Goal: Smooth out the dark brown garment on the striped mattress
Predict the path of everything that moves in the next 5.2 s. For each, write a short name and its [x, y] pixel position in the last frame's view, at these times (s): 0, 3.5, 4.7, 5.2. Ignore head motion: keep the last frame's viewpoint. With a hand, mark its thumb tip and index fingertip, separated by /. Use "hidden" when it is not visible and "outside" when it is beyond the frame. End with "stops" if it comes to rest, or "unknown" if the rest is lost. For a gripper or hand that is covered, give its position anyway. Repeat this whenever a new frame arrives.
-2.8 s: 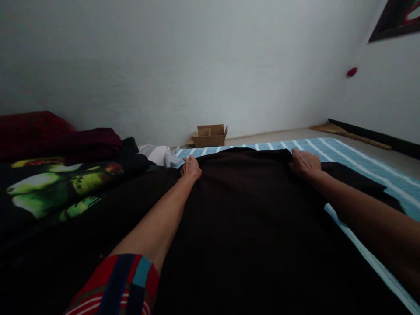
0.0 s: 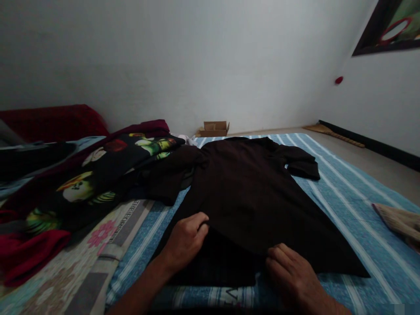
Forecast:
left hand: [205, 226]/[211, 227] [245, 216]/[240, 198] [227, 214]/[226, 202] [212, 192]/[205, 186]
right hand: [275, 271]/[263, 270] [286, 259]/[294, 265] [284, 240]/[285, 218] [276, 246]/[271, 227]

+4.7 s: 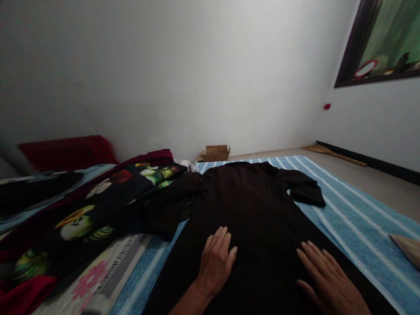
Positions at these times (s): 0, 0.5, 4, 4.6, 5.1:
dark brown garment: [253, 227] [251, 227] [247, 226] [247, 218] [245, 210]
left hand: [232, 249]/[231, 235] [216, 223]/[208, 215] [189, 215]/[189, 213] [211, 205]/[213, 206] [210, 210]/[214, 207]
right hand: [299, 285]/[297, 255] [291, 293]/[282, 267] unknown

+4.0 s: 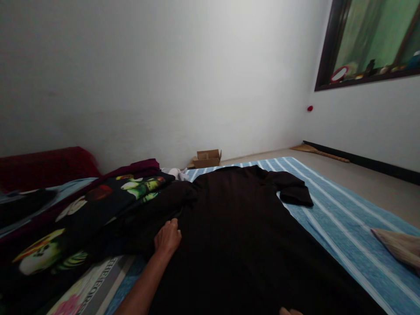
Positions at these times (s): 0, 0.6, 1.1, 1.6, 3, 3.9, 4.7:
dark brown garment: [240, 234] [239, 226] [237, 218] [237, 217] [230, 219] [234, 216] [235, 217]
left hand: [178, 229]/[178, 227] [202, 216]/[204, 216] [201, 221]/[205, 218] [197, 216]/[195, 207] [178, 205]/[176, 201] [270, 203]/[266, 195] [276, 198]/[272, 193]

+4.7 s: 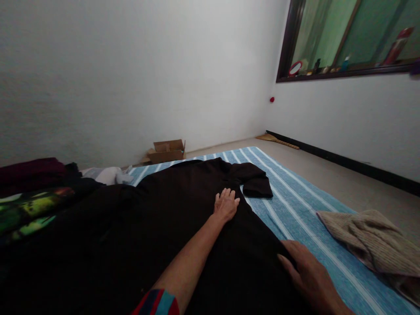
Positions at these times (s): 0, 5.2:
dark brown garment: [190, 232] [191, 217]
left hand: [239, 199]/[235, 193] [216, 173]/[214, 169]
right hand: [280, 256]/[277, 244] [257, 185]/[262, 185]

